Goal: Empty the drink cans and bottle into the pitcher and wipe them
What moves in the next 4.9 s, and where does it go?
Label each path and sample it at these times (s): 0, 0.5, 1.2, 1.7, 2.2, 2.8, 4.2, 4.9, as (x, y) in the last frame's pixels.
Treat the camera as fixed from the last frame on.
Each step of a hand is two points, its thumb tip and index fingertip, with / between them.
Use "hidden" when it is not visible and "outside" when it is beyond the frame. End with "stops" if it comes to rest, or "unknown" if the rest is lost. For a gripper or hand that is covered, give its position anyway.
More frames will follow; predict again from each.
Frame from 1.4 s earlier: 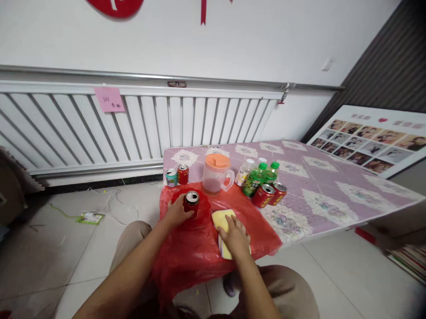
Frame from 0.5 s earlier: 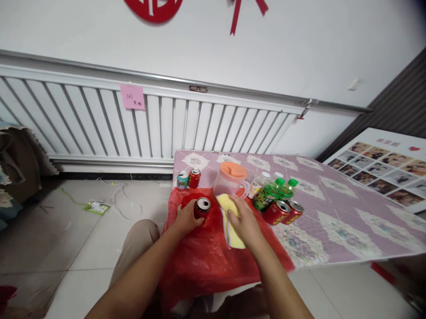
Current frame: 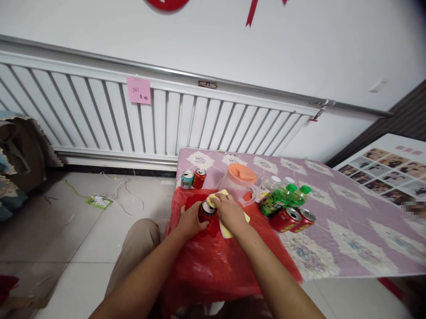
large red can with black rim: (206, 212) (206, 213) (205, 213) (207, 212) (207, 212) (207, 212) (212, 205) (219, 209)
yellow cloth: (228, 215) (233, 218) (231, 231) (224, 208) (227, 219) (220, 252) (226, 218) (229, 244)
left hand: (207, 223)/(204, 203) (207, 222)/(203, 203) (207, 223)/(203, 204) (207, 223)/(203, 203) (207, 222)/(203, 203) (209, 222)/(204, 204) (221, 218)/(217, 197) (222, 219)/(216, 194)
right hand: (217, 204)/(210, 200) (221, 210)/(211, 204) (221, 216)/(214, 210) (221, 198)/(214, 195) (223, 204)/(218, 201) (219, 233)/(213, 224) (232, 209)/(236, 196) (237, 227)/(225, 225)

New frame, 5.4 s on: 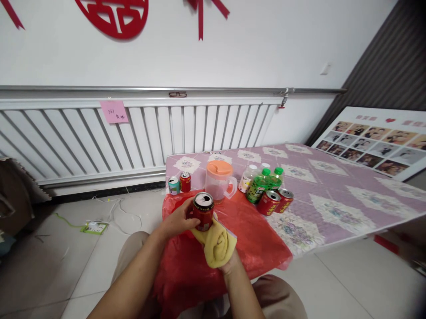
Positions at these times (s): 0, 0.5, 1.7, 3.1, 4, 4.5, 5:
large red can with black rim: (203, 212) (200, 212) (205, 218) (205, 214) (199, 215) (195, 210) (185, 205)
yellow cloth: (214, 232) (218, 231) (223, 245) (218, 236) (215, 234) (214, 242) hidden
left hand: (201, 221)/(203, 197) (203, 224)/(201, 201) (202, 224)/(203, 202) (202, 217)/(199, 203) (204, 226)/(198, 205) (199, 217)/(190, 196) (191, 212)/(180, 195)

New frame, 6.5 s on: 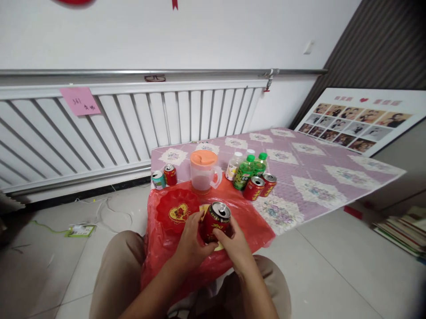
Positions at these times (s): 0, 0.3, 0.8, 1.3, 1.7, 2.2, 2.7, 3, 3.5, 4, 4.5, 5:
large red can with black rim: (216, 223) (219, 224) (221, 226) (274, 214) (287, 203) (282, 198) (282, 198) (281, 197) stops
left hand: (212, 240)/(203, 211) (214, 244)/(209, 215) (216, 239)/(207, 218) (202, 252)/(206, 245) (201, 253)/(204, 250) (200, 252)/(203, 248) (200, 251)/(203, 248) (200, 251)/(204, 248) (198, 253)/(204, 248) (199, 254)/(205, 248) (183, 212)/(186, 208) (172, 174)/(171, 160)
right hand: (213, 227)/(218, 209) (219, 227)/(220, 211) (212, 236)/(221, 216) (264, 216)/(272, 214) (277, 205)/(285, 204) (275, 202)/(283, 197) (273, 202)/(289, 195) (273, 204)/(292, 198) (257, 215)/(263, 207) (231, 212)/(229, 209) stops

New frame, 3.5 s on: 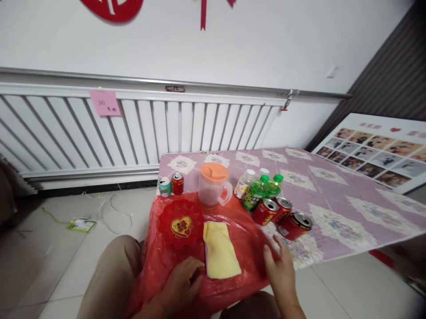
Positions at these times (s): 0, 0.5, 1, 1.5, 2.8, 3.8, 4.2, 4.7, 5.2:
small red can: (177, 183) (177, 183) (177, 183) (178, 182) (182, 193) (178, 215) stops
left hand: (196, 277)/(204, 272) (197, 278)/(204, 273) (186, 228)/(190, 223) (178, 184)/(180, 169) (182, 194)/(184, 179) (181, 223)/(182, 197) (169, 220)/(184, 196) (181, 222)/(181, 201) (179, 221)/(181, 200)
right hand: (266, 244)/(274, 235) (237, 235)/(235, 230) stops

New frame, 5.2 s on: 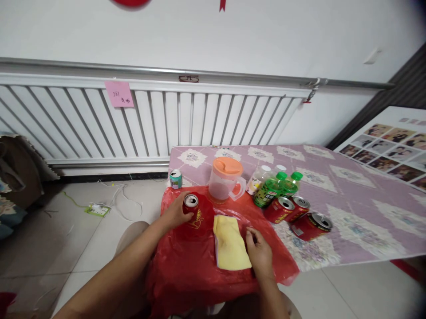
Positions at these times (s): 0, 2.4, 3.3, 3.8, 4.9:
clear pitcher with orange lid: (225, 178) hidden (208, 197) (207, 192) (205, 190)
left hand: (191, 213)/(193, 193) (187, 214)/(183, 194) stops

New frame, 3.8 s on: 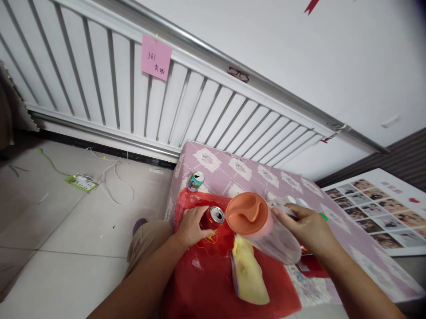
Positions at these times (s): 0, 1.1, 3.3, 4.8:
right hand: (271, 208)/(283, 221) (263, 206)/(275, 217) (267, 207)/(277, 215) (266, 207)/(277, 214)

